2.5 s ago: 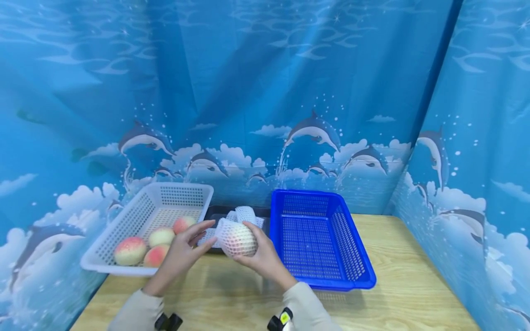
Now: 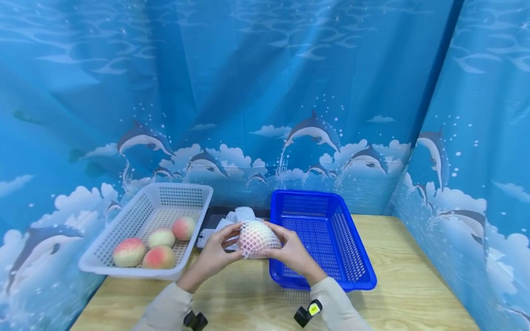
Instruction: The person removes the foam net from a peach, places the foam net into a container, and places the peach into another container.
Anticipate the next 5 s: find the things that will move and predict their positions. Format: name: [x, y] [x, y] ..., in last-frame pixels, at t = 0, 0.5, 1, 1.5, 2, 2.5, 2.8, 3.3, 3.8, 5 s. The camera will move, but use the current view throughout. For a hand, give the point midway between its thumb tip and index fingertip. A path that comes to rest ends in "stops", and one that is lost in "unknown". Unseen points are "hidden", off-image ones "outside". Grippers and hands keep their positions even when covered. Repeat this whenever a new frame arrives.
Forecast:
pink and yellow peach: [256, 239] [250, 241] [245, 243] [242, 241] [239, 244] [231, 244] [225, 243] [214, 243] [199, 243] [169, 236]
white foam net: [259, 239] [256, 241] [252, 243] [250, 241] [249, 244] [254, 244] [258, 242] [262, 234] [259, 223] [233, 221]
left hand: [242, 239] [241, 241] [239, 242] [236, 242] [234, 245] [232, 242] [227, 240] [215, 239] [199, 239] [169, 232]
right hand: [259, 237] [257, 239] [256, 240] [255, 240] [258, 241] [265, 239] [268, 237] [271, 230] [269, 219] [240, 223]

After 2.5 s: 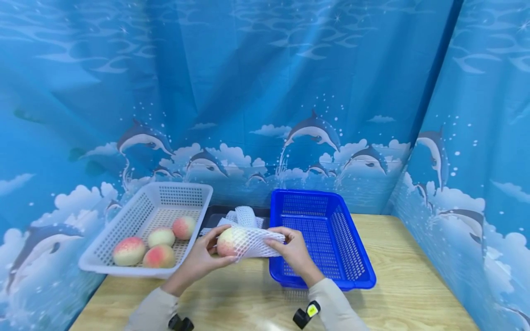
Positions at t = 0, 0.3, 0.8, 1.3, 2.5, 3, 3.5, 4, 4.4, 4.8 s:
pink and yellow peach: [231, 243] [225, 243] [213, 242] [199, 243] [169, 235] [164, 234] [160, 234] [164, 231] [171, 229] [175, 234]
white foam net: [254, 243] [258, 242] [262, 234] [259, 222] [233, 220] [226, 230] [231, 229] [233, 227] [232, 229] [229, 230]
left hand: [232, 241] [227, 239] [215, 238] [199, 238] [169, 231] [164, 230] [160, 230] [164, 226] [172, 225] [177, 229]
right hand: [265, 238] [268, 237] [271, 230] [269, 219] [240, 222] [236, 236] [241, 236] [245, 231] [243, 237] [240, 238]

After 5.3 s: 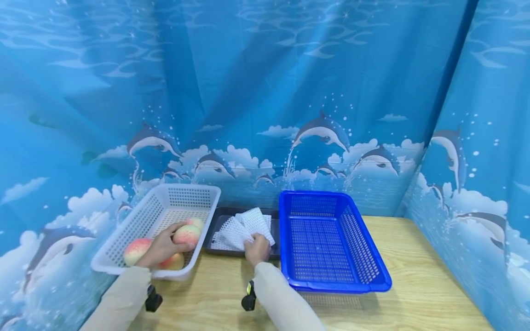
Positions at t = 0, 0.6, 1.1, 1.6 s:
right hand: [248, 241] [247, 240] [246, 229] unknown

